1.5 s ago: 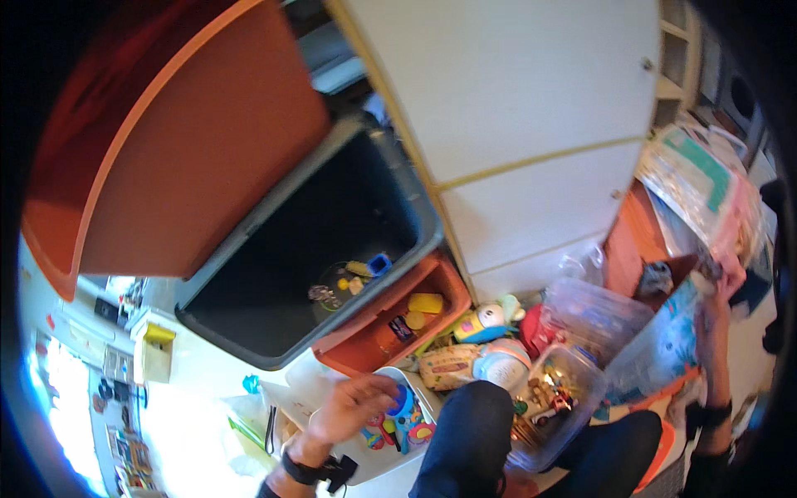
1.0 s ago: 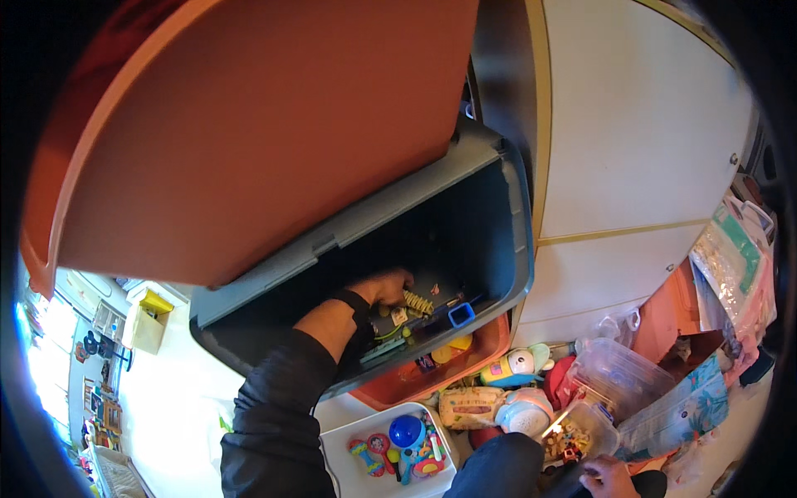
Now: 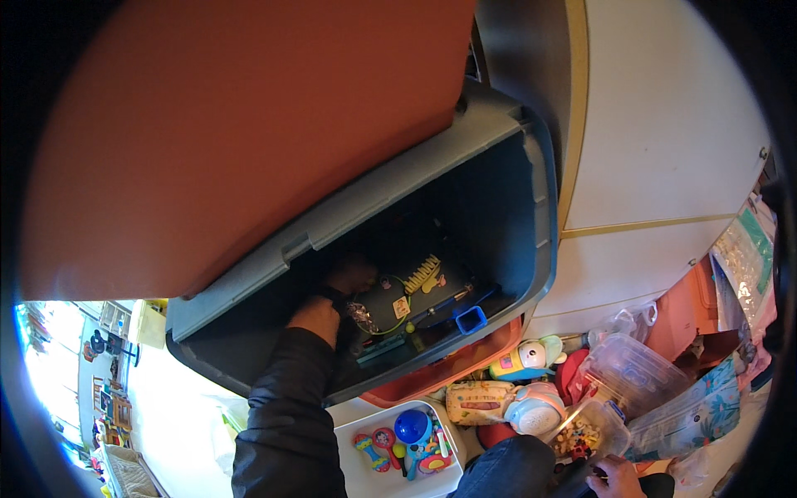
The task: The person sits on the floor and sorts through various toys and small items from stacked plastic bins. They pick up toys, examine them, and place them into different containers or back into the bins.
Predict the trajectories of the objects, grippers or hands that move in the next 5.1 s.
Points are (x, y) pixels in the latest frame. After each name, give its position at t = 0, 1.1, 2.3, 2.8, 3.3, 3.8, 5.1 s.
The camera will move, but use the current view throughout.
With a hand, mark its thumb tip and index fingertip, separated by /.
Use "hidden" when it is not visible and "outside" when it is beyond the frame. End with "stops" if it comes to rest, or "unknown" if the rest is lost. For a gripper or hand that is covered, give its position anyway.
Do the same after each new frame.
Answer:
left hand: (370, 274)/(367, 279) (395, 251)/(399, 256) unknown
right hand: (593, 479)/(596, 465) (582, 478)/(585, 469) (663, 494)/outside outside outside outside (736, 379)/(732, 380)

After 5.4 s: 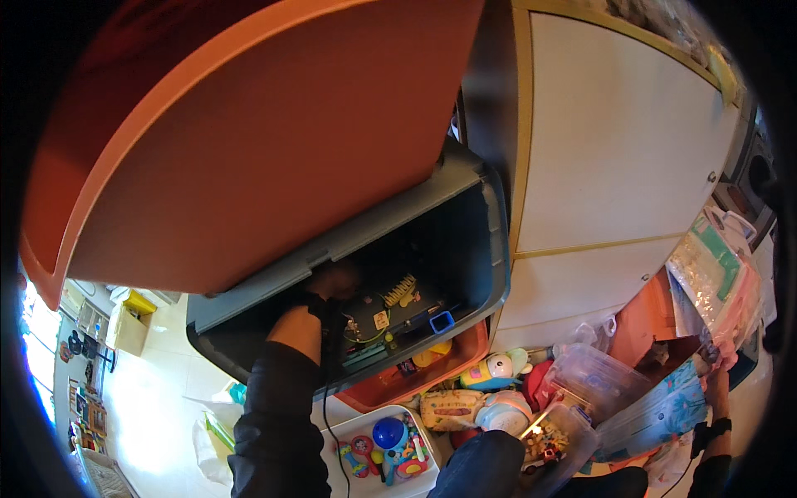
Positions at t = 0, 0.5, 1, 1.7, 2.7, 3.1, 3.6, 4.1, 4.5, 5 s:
small shiny trinket: hidden hidden hidden hidden hidden hidden (408, 264) (433, 256) (467, 313) (550, 497)
left hand: (357, 283)/(356, 278) (341, 273)/(338, 267) (368, 261)/(365, 254) (381, 249)/(378, 240) (416, 264)/(419, 252) (406, 269)/(412, 257) (406, 267)/(408, 261) (431, 259)/(435, 256) (457, 318)/(462, 309) outside/(549, 481)
right hand: (708, 379)/(708, 380) (703, 381)/(704, 376) (637, 442)/(638, 438) (630, 441)/(630, 441) (624, 443)/(626, 446) (622, 443)/(625, 445) (621, 448)/(625, 451) (614, 444)/(615, 442) (599, 455)/(600, 451) outside/(560, 497)

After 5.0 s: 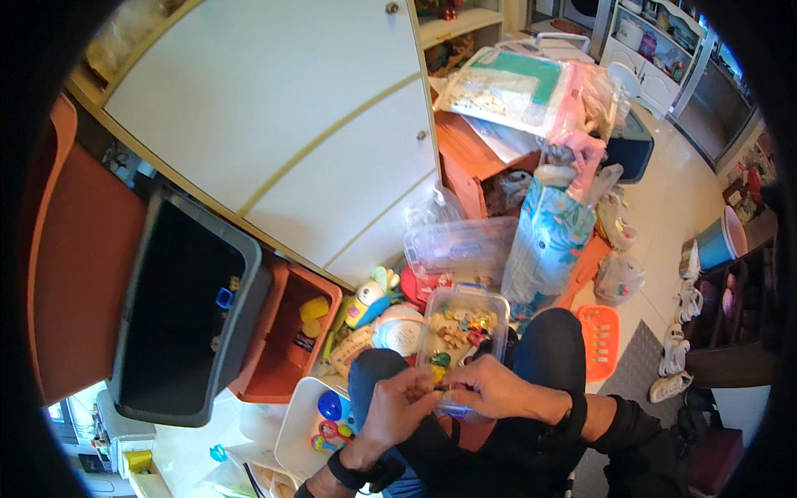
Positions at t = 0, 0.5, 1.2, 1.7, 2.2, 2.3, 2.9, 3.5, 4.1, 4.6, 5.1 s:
blue plastic paddle: (224, 298) (224, 298) (224, 298) (224, 298) (224, 298) (224, 298) (216, 304) (417, 339) (497, 300) (481, 299) (478, 251)
green plastic paddle: (335, 327) (335, 327) (335, 327) (335, 327) (335, 327) (335, 327) (335, 327) (335, 327) (335, 327) (353, 320) (472, 271)
small shiny trinket: (442, 388) (498, 335) hidden hidden hidden hidden hidden hidden hidden hidden hidden
left hand: (435, 397)/(434, 373) (355, 394)/(354, 380) (345, 387)/(347, 386) (217, 342)/(221, 339) (248, 313)/(254, 288) (251, 307)/(254, 296) (218, 316)/(224, 304) (436, 445)/(439, 432) (346, 348)/(340, 351) (356, 344)/(347, 340) (470, 353)/(450, 330)
right hand: (452, 393)/(452, 384) (505, 339)/(506, 339) (595, 375)/(597, 382) (591, 395)/(592, 398) (516, 375)/(521, 380) (515, 370)/(520, 376) (593, 313)/(596, 323) (425, 383)/(408, 386) (494, 363)/(493, 353) (474, 356)/(482, 355) (461, 322)/(458, 318)

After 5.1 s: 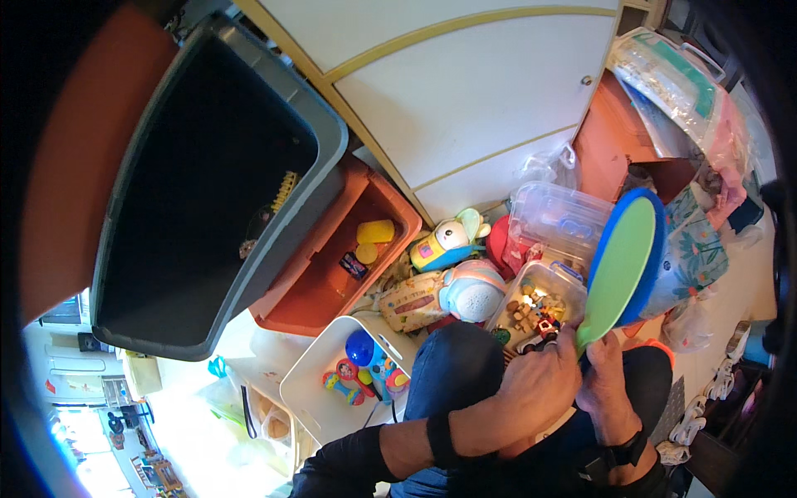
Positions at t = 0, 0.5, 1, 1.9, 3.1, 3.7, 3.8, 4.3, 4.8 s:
blue plastic paddle: (645, 255) (632, 245) (610, 254) (600, 280) (583, 265) (602, 263) (602, 261) (570, 289) (568, 301)
green plastic paddle: (618, 271) (618, 267) (610, 273) (619, 285) (615, 267) (625, 268) (626, 267) (587, 310) (577, 321)
green plastic paddle: hidden hidden hidden (334, 354) (334, 354) (334, 354) (334, 354) (334, 354) (368, 334)
translucent white plastic lid: (268, 355) (268, 355) (268, 355) (269, 367) (203, 331) (282, 384) (281, 385) (274, 372) (274, 372)
white plastic tub of toys: (349, 380) (349, 380) (357, 394) (360, 401) stops
left hand: (575, 368)/(563, 331) (489, 358)/(482, 329) (335, 365)/(330, 360) (276, 336)/(269, 333) (191, 351)/(197, 355) (254, 379)/(251, 378) (250, 377)/(245, 374) (361, 333)/(358, 330) (370, 340)/(364, 340)
right hand: (590, 332)/(579, 320) (572, 358)/(569, 330) (563, 372)/(565, 337) (581, 372)/(587, 344) (580, 357)/(580, 336) (598, 355)/(599, 329) (598, 358)/(597, 334) (554, 384)/(557, 366) (548, 385)/(551, 370)

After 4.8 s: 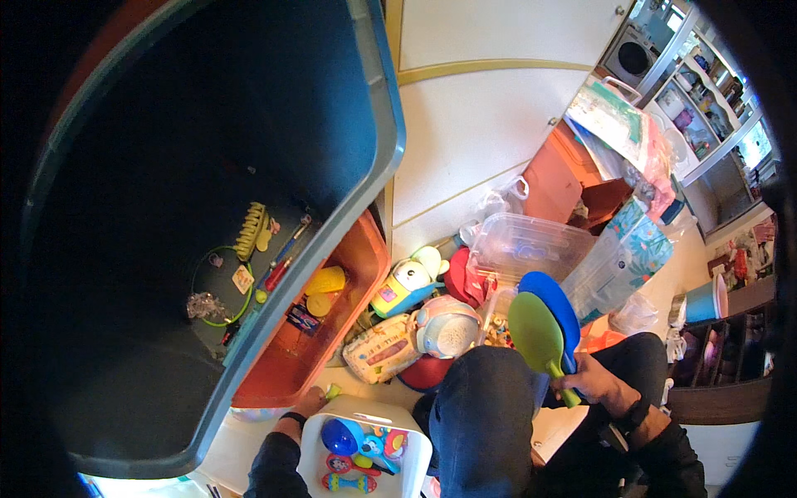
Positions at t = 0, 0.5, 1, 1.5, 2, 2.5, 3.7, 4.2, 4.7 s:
blue plastic paddle: (557, 311) (558, 313) (538, 301) (540, 391) (531, 410) (419, 451) (472, 428) (279, 467) (281, 398)
green plastic paddle: (537, 335) (538, 333) (522, 333) (534, 411) (520, 426) (497, 385) (527, 391) (258, 489) hidden
green plastic paddle: (329, 393) (315, 394) (270, 444) (577, 427) (539, 437) (534, 414) (535, 424) (264, 496) hidden
left hand: (329, 400)/(321, 401) (320, 398)/(316, 395) (264, 452)/(258, 444) (564, 480)/(589, 462) outside/(524, 464) (491, 469)/(474, 439) (514, 495)/(511, 471) outside/(323, 492) (287, 391)/(275, 389)
right hand: (556, 388)/(552, 376) (555, 384)/(554, 375) (549, 393)/(540, 379) (566, 479)/(547, 447) (518, 485)/(519, 438) outside/(546, 465) (527, 443)/(510, 404) (563, 409)/(546, 393) (565, 397)/(554, 385)

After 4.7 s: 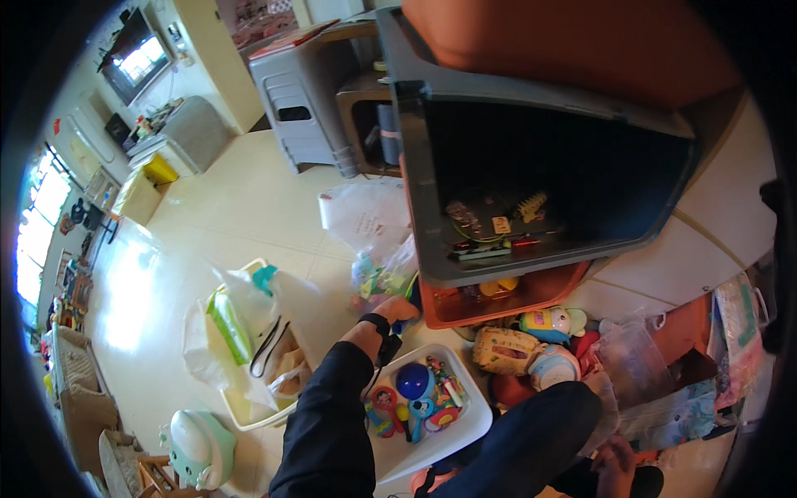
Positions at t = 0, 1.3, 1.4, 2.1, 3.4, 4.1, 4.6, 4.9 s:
blue plastic paddle: (403, 317) (424, 340) stops
left hand: (417, 317)/(405, 309) (490, 296)/(478, 297) (490, 286)/(478, 287) (470, 257)/(458, 261) (654, 421)/(637, 428) (496, 297)/(492, 295) (461, 258)/(455, 255) (455, 259)/(448, 254)
right hand: (607, 451)/(604, 442) (632, 452)/(632, 442) (630, 454)/(631, 444) (622, 464)/(623, 456) (649, 438)/(652, 421) (714, 401)/(716, 399) (642, 484)/(653, 472) (644, 493)/(652, 483)

